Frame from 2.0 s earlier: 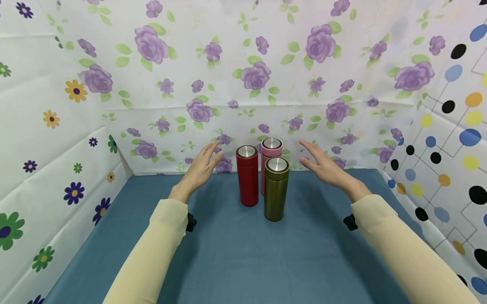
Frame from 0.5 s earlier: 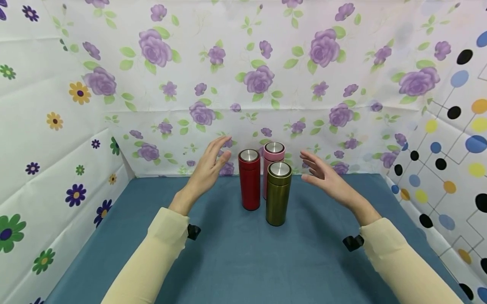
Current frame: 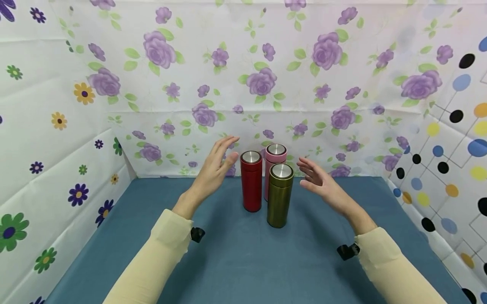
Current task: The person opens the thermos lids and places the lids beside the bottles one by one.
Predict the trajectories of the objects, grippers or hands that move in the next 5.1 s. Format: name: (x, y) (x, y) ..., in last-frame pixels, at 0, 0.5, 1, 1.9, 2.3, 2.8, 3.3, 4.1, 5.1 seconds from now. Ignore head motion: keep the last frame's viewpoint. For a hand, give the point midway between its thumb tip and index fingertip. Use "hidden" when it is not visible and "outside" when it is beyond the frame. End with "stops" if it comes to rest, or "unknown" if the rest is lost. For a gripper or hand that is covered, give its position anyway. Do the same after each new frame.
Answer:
left hand: (236, 145) (245, 149) (252, 153) (263, 161) (268, 165) (272, 168) (274, 169) (276, 169) (263, 162)
right hand: (296, 168) (291, 176) (288, 180) (279, 188) (276, 191) (274, 192) (273, 191) (274, 191) (267, 189)

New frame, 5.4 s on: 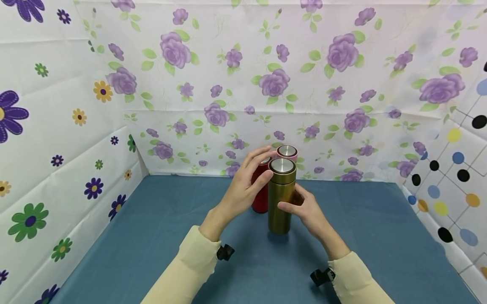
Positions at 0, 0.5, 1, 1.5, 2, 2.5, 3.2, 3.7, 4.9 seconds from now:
left hand: (271, 162) (270, 164) (274, 169) (273, 174) (279, 180) (282, 184) (284, 181) (282, 178) (289, 182)

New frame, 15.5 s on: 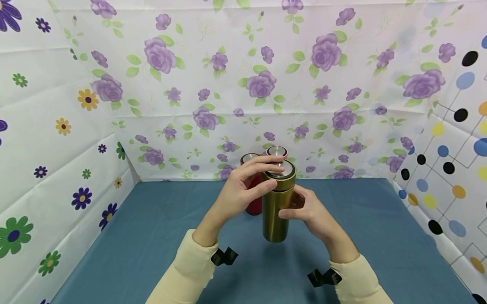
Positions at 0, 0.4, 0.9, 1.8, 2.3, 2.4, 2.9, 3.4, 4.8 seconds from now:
left hand: (276, 178) (276, 182) (275, 182) (274, 183) (276, 188) (276, 187) (277, 184) (277, 190) (275, 184)

